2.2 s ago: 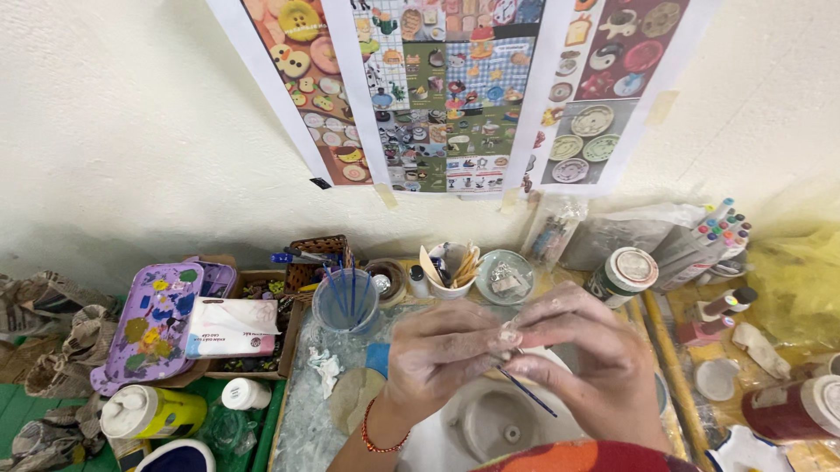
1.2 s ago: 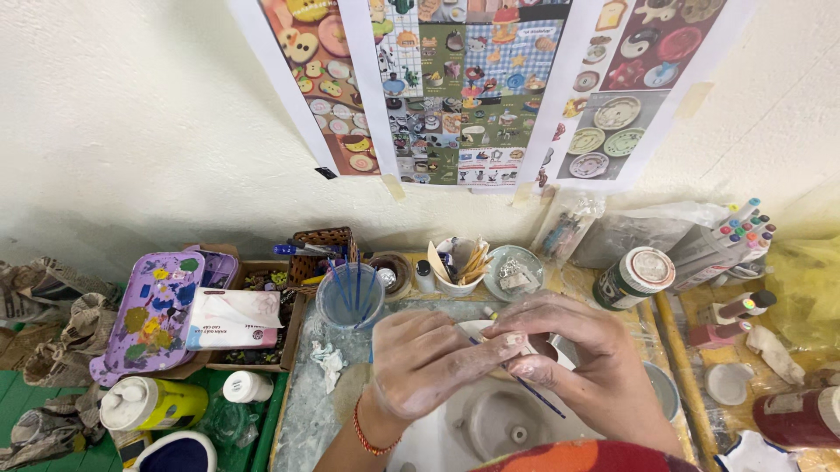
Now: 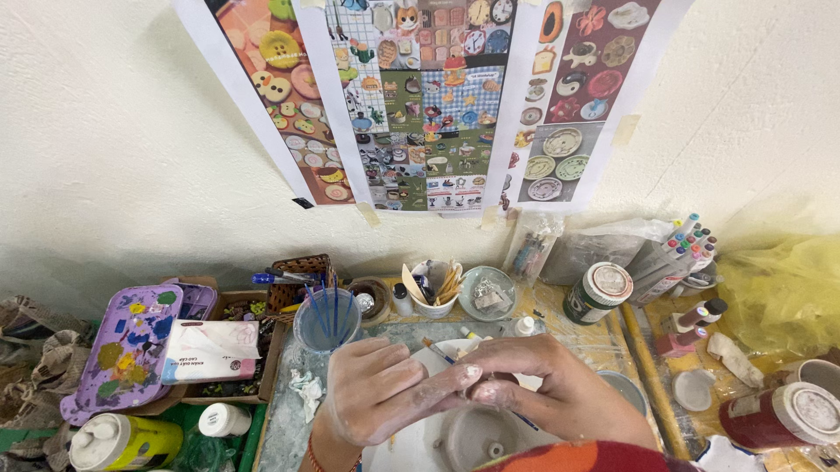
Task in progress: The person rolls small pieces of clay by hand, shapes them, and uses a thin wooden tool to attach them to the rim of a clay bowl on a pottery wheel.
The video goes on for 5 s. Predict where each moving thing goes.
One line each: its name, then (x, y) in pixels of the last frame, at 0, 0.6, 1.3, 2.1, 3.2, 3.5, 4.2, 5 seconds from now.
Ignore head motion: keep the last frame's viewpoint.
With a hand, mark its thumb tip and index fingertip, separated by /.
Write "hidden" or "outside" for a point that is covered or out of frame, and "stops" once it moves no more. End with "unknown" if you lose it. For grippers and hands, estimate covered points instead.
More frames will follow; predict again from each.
small gray clay ball: hidden hidden (484, 337) (469, 350) (459, 344) (460, 350) (453, 352) hidden
left hand: (464, 393)/(469, 360) (457, 361)/(457, 335) (470, 368)/(496, 324) (490, 365)/(472, 320) (474, 360)/(471, 348) (470, 375)/(474, 346) (480, 373)/(486, 359) (342, 273)/(401, 225)
right hand: (479, 394)/(458, 375) (463, 370)/(454, 344) (499, 333)/(495, 314) (494, 350)/(478, 337) (467, 360)/(456, 321) (461, 363)/(463, 323) (476, 363)/(463, 338) (432, 414)/(399, 346)

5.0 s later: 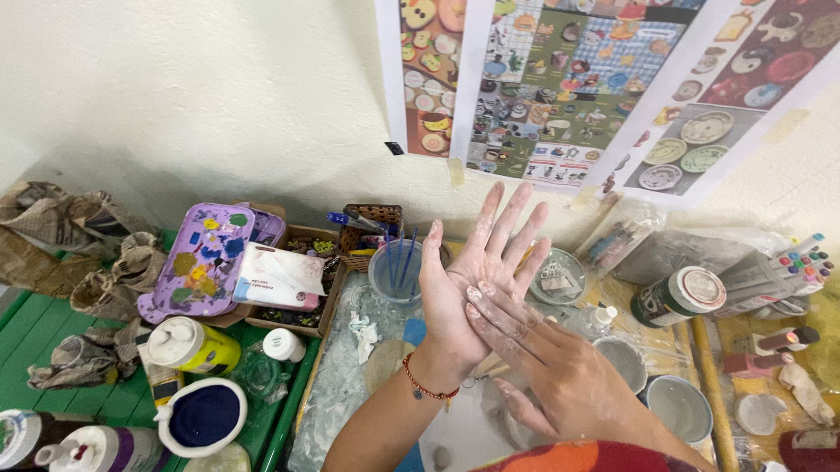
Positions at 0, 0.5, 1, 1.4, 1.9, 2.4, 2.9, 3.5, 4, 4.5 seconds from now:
small gray clay ball: hidden hidden (466, 319) hidden hidden hidden (503, 312) (570, 340) (573, 354) (575, 378)
left hand: (434, 222)/(504, 182) (402, 224)/(493, 175) (413, 222)/(481, 170) (454, 238)/(532, 188) (441, 235)/(507, 191) (405, 232)/(459, 179) (447, 252)/(512, 206) (573, 355)/(588, 346) (566, 369)/(585, 372) (562, 401)/(588, 356)
right hand: (504, 383)/(485, 308) (501, 416)/(486, 316) (489, 462)/(476, 317) (488, 447)/(481, 319) (480, 416)/(484, 310) (475, 435)/(477, 327) (511, 338)/(510, 303) (559, 357)/(590, 324) (585, 408)/(597, 304) (583, 387)/(558, 339)

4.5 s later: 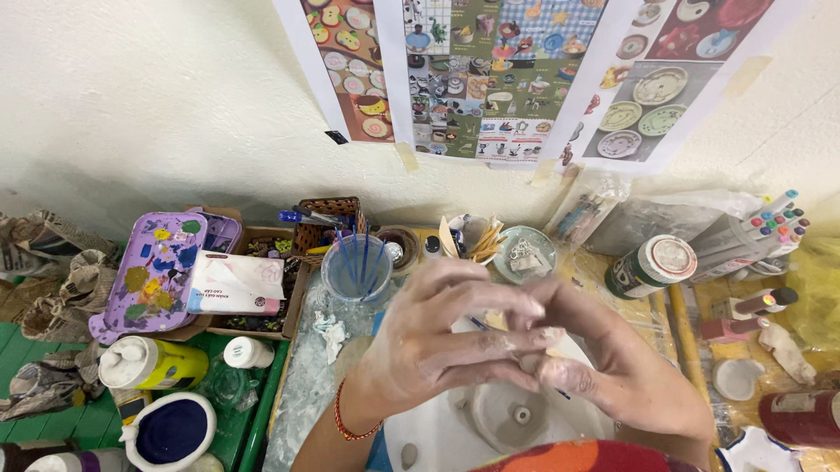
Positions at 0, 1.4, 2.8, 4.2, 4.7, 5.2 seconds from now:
small gray clay ball: (532, 362) hidden (508, 344) (516, 338) (515, 329) (513, 322)
left hand: (518, 387)/(539, 339) (509, 371)/(536, 350) (512, 365)/(515, 328) (510, 353)/(511, 324) (509, 347)/(509, 320) (513, 338)/(509, 310)
right hand: (541, 370)/(519, 321) (518, 384)/(522, 365) (519, 357)/(513, 331) (514, 350)/(514, 336) (508, 350)/(512, 331) (516, 343)/(511, 317)

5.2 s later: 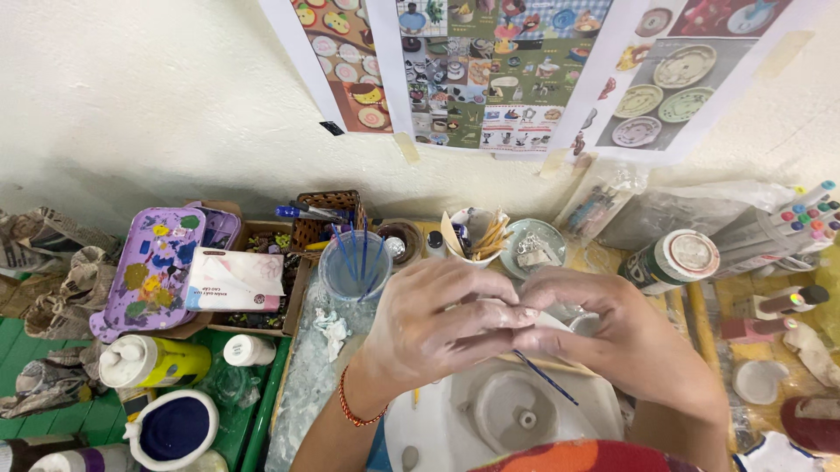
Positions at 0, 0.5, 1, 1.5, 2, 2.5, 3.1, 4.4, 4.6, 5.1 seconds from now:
small gray clay ball: (522, 328) (538, 295) (520, 320) (504, 342) hidden hidden (446, 396) hidden hidden hidden
smaller gray clay piece: (463, 408) (463, 408) (463, 408) (462, 402) (450, 395) (459, 388) hidden hidden hidden hidden
left hand: (522, 344)/(519, 316) (542, 308)/(533, 288) (485, 338)/(479, 256) (463, 424)/(466, 403) (449, 403)/(442, 388) (456, 395)/(457, 378) (431, 357)/(425, 315) (374, 294)/(458, 236) (346, 304)/(412, 234) (373, 331)/(448, 266)
right hand: (526, 348)/(521, 319) (553, 315)/(549, 284) (530, 328)/(531, 307) (521, 365)/(514, 336) (507, 398)/(480, 369) (503, 385)/(490, 367) (473, 336)/(460, 306) outside/(446, 374) outside/(439, 398) outside/(435, 424)

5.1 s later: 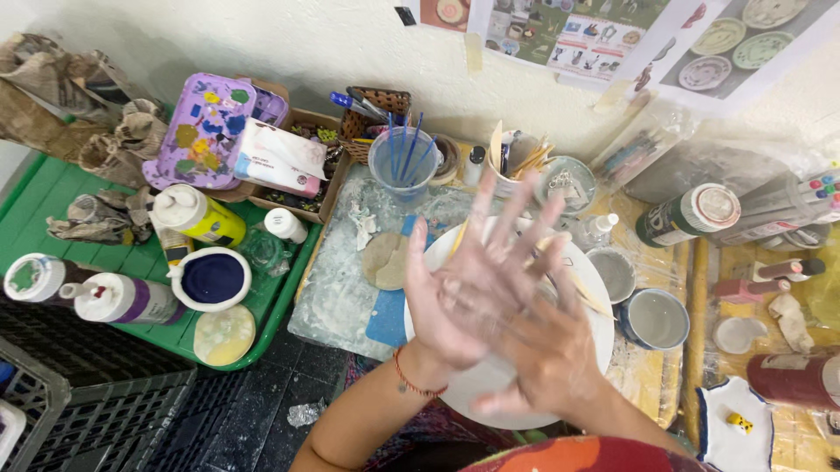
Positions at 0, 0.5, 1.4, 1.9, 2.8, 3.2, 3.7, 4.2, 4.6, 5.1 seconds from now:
small gray clay ball: (465, 290) (465, 290) (465, 290) (465, 290) (465, 290) (465, 290) (465, 290) (465, 290) (487, 302) (495, 369)
smaller gray clay piece: hidden (432, 343) (417, 364) (421, 358) (427, 348) (415, 349) (440, 358) (535, 328) (532, 319) (529, 360)
left hand: (415, 212)/(495, 164) (347, 248)/(434, 189) (321, 294)/(380, 217) (328, 288)/(385, 213) (360, 274)/(422, 216) (332, 281)/(369, 210) (353, 314)/(391, 218) (463, 291)/(463, 265) (486, 310)/(479, 291) (504, 383)/(496, 347)
right hand: (468, 410)/(457, 304) (442, 459)/(440, 339) (463, 379)/(428, 335) (437, 391)/(416, 357) (443, 435)/(433, 357) (438, 410)/(426, 361) (449, 371)/(445, 347) (531, 338)/(548, 326) (532, 336)/(546, 319) (520, 369)/(542, 358)

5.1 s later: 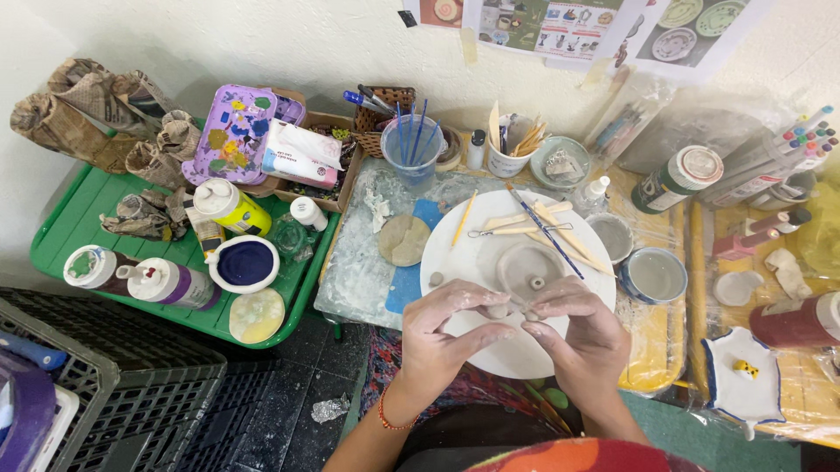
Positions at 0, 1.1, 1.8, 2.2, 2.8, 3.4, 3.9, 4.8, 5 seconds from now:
small gray clay ball: (497, 311) (509, 340) (513, 340) (512, 337) (518, 344) (522, 357) (665, 315) (723, 346) (723, 344)
smaller gray clay piece: (532, 316) (525, 340) (526, 343) (525, 340) (527, 347) (529, 359) (667, 318) (722, 348) (722, 346)
left hand: (508, 333)/(498, 298) (508, 355)/(506, 325) (513, 355)/(514, 329) (514, 353)/(515, 321) (515, 359)/(512, 336) (515, 363)/(517, 341) (562, 355)/(564, 335) (639, 273)/(641, 275) (642, 272)/(644, 274)
right hand: (524, 325)/(542, 311) (530, 355)/(536, 330) (539, 360)/(541, 334) (534, 359)/(539, 328) (531, 359)/(539, 322) (538, 367)/(540, 343) (667, 324)/(683, 321) (720, 359)/(735, 351) (721, 358)/(735, 350)

